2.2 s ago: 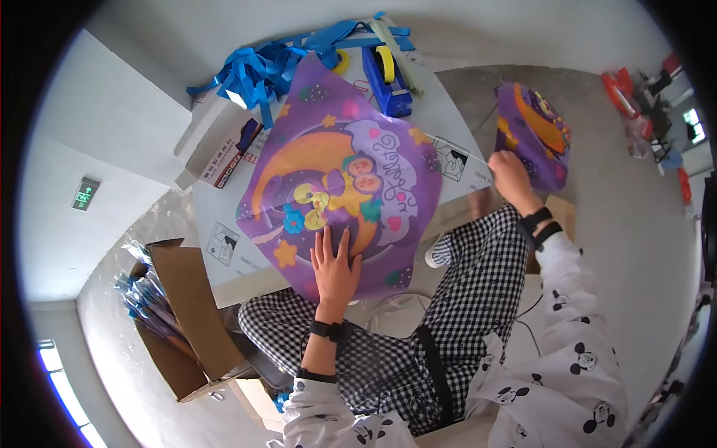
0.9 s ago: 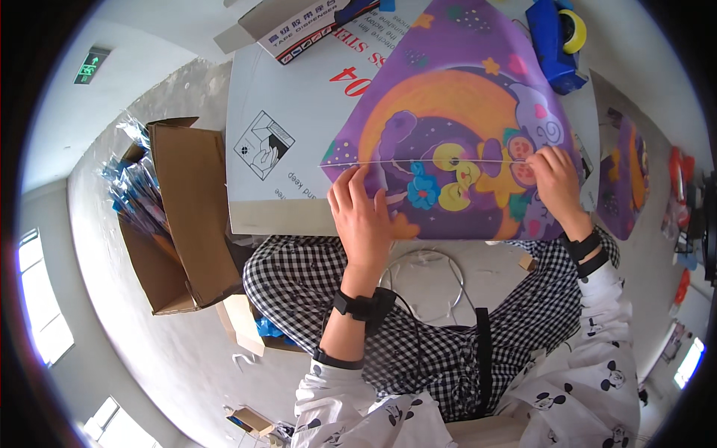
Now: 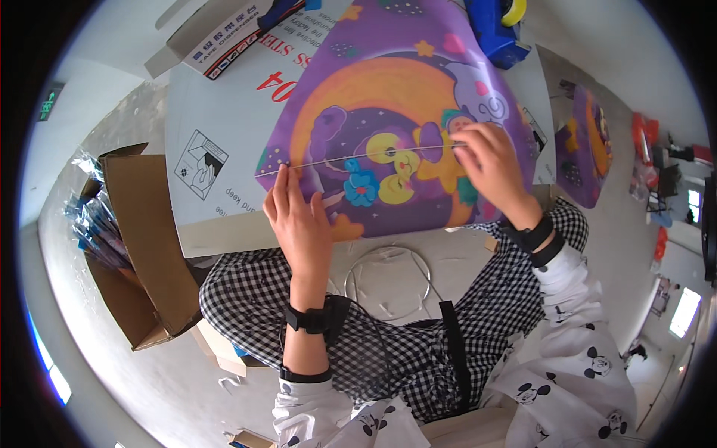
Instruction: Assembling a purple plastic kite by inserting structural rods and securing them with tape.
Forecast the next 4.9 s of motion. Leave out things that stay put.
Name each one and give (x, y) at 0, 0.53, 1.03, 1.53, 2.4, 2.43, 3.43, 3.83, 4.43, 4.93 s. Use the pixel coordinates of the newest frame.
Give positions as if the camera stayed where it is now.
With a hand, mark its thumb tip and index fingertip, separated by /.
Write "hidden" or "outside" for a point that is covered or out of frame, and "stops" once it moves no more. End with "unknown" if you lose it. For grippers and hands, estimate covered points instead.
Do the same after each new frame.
purple printed kite sheet: (398, 134) (399, 118) (382, 121) (391, 123) (404, 127) (404, 125) (401, 126) (402, 124) (399, 127) (474, 120)
thin pale kite rod: (392, 152) (419, 146) (357, 157) (372, 154) (434, 151) (435, 149) (446, 156) (436, 157) (423, 162) (555, 149)
left hand: (316, 196)/(295, 170) (318, 193)/(295, 166) (316, 194)/(293, 167) (317, 193)/(293, 166) (309, 194)/(287, 166) (309, 193)/(286, 166) (309, 190)/(292, 166) (312, 192)/(294, 167) (316, 190)/(295, 164) (473, 225)/(459, 183)
right hand: (461, 150)/(459, 139) (355, 163)/(354, 154) (381, 149)/(387, 150) (395, 151)/(395, 148) (431, 157)/(429, 148) (431, 156)/(430, 149) (492, 174)/(500, 157) (474, 178)/(484, 155) (475, 189)/(483, 164) (541, 63)/(539, 58)

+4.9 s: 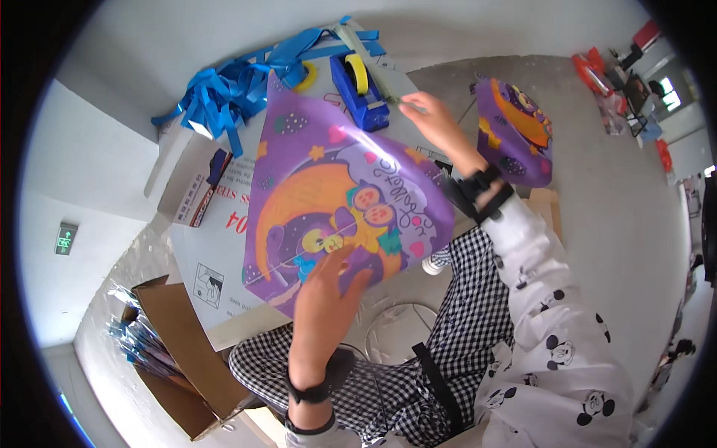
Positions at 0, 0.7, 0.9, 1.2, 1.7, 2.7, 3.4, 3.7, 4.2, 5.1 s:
long strip of clear tape: hidden (364, 87) (365, 97) (387, 138) (409, 199) (377, 285) (315, 259) (318, 250) (323, 245) (326, 241)
left hand: (363, 275)/(347, 250) (353, 108)/(375, 111) (345, 107)/(374, 113) (344, 110)/(371, 116) (354, 101)/(373, 112) (133, 275)/(144, 259) (211, 305)/(209, 301) (217, 300)/(217, 297) (225, 295)/(226, 294) (235, 290)/(235, 291)
right hand: (397, 109)/(400, 103) (365, 80)/(363, 87) (367, 95)/(368, 103) (410, 164)/(406, 176) (459, 309)/(463, 312) (504, 286)/(509, 283) (424, 204)/(425, 201) (412, 191)/(412, 193) (416, 188)/(420, 188) (417, 184)/(425, 176)

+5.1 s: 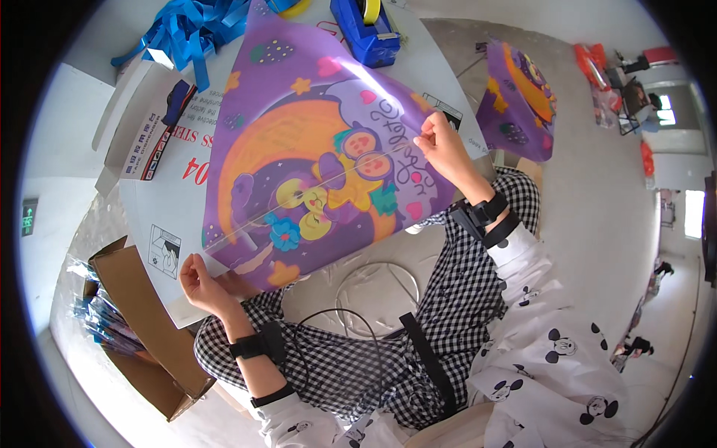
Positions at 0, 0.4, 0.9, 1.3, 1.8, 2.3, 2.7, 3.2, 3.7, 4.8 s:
thin pale kite rod: (316, 186) (316, 186) (316, 186) (316, 186) (316, 186) (316, 186) (316, 186) (277, 204) (314, 186) (268, 206)
long strip of clear tape: (305, 196) (308, 194) (308, 194) (308, 192) (307, 191) (309, 190) (309, 190) (275, 209) (306, 192) (253, 220)
left hand: (195, 256)/(195, 257) (197, 255)/(196, 257) (200, 253)/(199, 255) (202, 251)/(201, 254) (203, 249)/(203, 253) (205, 247)/(204, 251) (205, 247)/(204, 251) (209, 244)/(208, 249) (206, 247)/(206, 252) (203, 251)/(200, 254)
right hand: (416, 137)/(426, 129) (414, 138)/(425, 128) (415, 136)/(426, 128) (417, 135)/(428, 126) (419, 135)/(428, 128) (419, 135)/(428, 127) (418, 136)/(430, 128) (294, 191)/(285, 182) (400, 148)/(391, 139) (250, 218)/(234, 194)

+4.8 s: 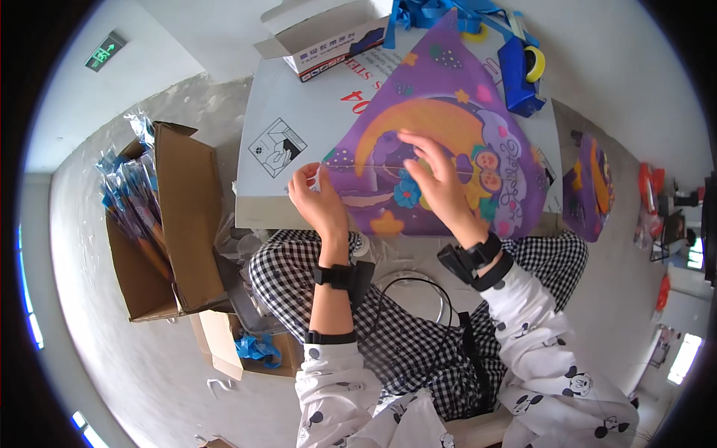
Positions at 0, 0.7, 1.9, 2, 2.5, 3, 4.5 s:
purple printed kite sheet: (435, 151) (423, 167) (429, 174) (431, 171) (439, 166) (450, 166) (445, 163)
thin pale kite rod: (398, 167) hidden hidden hidden (434, 188) (442, 189) (444, 184)
long strip of clear tape: (392, 168) (388, 182) hidden hidden (426, 189) (434, 190) (440, 183)
short piece of clear tape: hidden hidden hidden hidden hidden (532, 92) (467, 121)
left hand: (325, 168)/(319, 169) (321, 187)/(295, 177) (319, 175)/(324, 178) (320, 176)/(326, 180) (303, 180)/(307, 185) (318, 164)/(318, 169) (331, 174)/(325, 168)
right hand: (413, 160)/(409, 135) (337, 180)/(322, 156) (342, 180)/(327, 150) (343, 174)/(328, 147) (537, 98)/(541, 93) (534, 81)/(528, 85) (467, 132)/(469, 128)

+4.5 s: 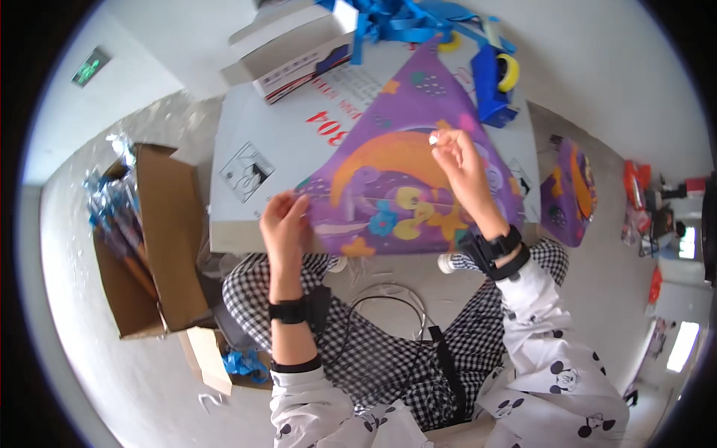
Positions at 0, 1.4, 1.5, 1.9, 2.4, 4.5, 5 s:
purple printed kite sheet: (414, 181) (375, 191) (374, 192) (379, 199) (387, 218) (377, 233) (372, 238)
thin pale kite rod: (414, 203) hidden hidden hidden (388, 241) hidden hidden
long strip of clear tape: (409, 203) hidden hidden hidden (388, 241) (373, 250) (368, 253)
short piece of clear tape: (434, 139) (300, 187) (305, 177) (299, 185) (335, 237) (337, 232) (336, 243)
left hand: (300, 198)/(295, 193) (296, 193)/(307, 190) (298, 192)/(309, 188) (299, 198)/(313, 192) (356, 240)/(346, 234) (351, 236)/(349, 240) (345, 238)/(345, 235)
right hand: (433, 150)/(436, 145) (329, 187)/(299, 184) (323, 170)/(306, 151) (291, 179)/(298, 175) (313, 228)/(316, 224) (300, 241)/(308, 233) (329, 249)/(333, 239)

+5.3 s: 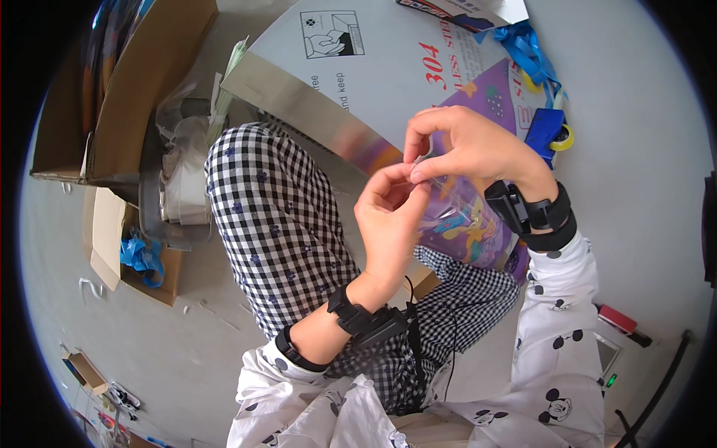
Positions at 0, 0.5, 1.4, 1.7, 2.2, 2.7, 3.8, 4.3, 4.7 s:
purple printed kite sheet: (473, 196) (480, 188) (557, 297) (562, 283) (461, 225) (425, 236) (431, 228) (472, 239) (466, 247)
left hand: (423, 181)/(412, 167) (391, 153)/(387, 149) (561, 365)/(574, 361) (548, 380)/(558, 378) (454, 372)/(468, 365) (427, 314)/(437, 306) (437, 289)/(428, 272) (446, 317)/(447, 298) (448, 322)/(448, 312)
right hand: (421, 178)/(424, 166) (470, 155)/(474, 122) (496, 293)/(524, 268) (519, 300)/(540, 271) (459, 295)/(439, 272) (457, 302)/(436, 276) (450, 281)/(436, 267) (465, 318)/(476, 307) (461, 322)/(469, 312)

